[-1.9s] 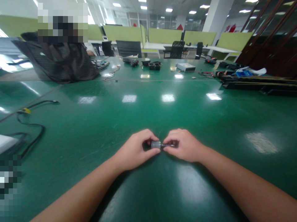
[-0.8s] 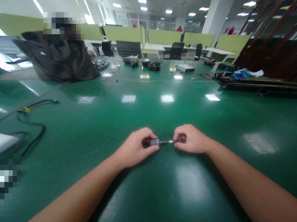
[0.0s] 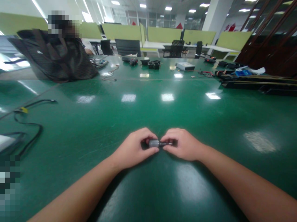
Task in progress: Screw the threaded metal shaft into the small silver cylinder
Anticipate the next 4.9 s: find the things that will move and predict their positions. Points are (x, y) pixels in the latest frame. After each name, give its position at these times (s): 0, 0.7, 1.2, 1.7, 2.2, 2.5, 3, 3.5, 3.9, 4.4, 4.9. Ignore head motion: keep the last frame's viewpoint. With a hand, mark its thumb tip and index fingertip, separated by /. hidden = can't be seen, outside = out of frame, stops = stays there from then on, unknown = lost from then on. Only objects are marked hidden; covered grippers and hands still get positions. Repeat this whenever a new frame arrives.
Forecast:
right hand: (165, 148)/(161, 145) (163, 148)/(162, 146) (165, 148)/(163, 147) (172, 146)/(170, 146) (176, 145)/(175, 144) (168, 147)/(165, 144) (165, 148)/(161, 145) (162, 148)/(160, 146) (164, 147)/(162, 147) (166, 148)/(163, 147) (171, 148)/(170, 147)

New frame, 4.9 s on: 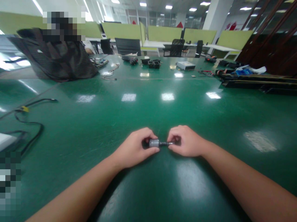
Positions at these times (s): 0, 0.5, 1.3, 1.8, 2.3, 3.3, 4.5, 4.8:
right hand: (171, 147)/(171, 146) (177, 145)/(176, 145) (164, 148)/(161, 145) (164, 148)/(163, 146) (166, 148)/(164, 147) (173, 148)/(173, 147) (164, 149)/(163, 147) (166, 148)/(165, 147)

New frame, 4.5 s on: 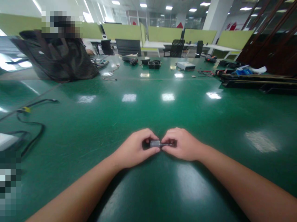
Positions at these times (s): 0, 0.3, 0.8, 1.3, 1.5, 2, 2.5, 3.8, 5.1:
right hand: (164, 149)/(163, 147) (166, 148)/(165, 147) (168, 149)/(166, 148) (174, 147)/(173, 147) (179, 145)/(178, 144) (170, 145)/(171, 144) (165, 149)/(161, 145) (167, 148)/(165, 148) (166, 149)/(162, 145)

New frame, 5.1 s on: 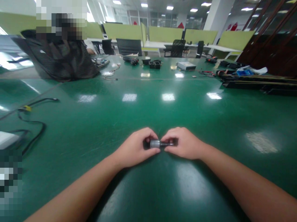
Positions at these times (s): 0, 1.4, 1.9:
right hand: (166, 149)/(162, 145) (167, 148)/(165, 148) (171, 148)/(170, 148)

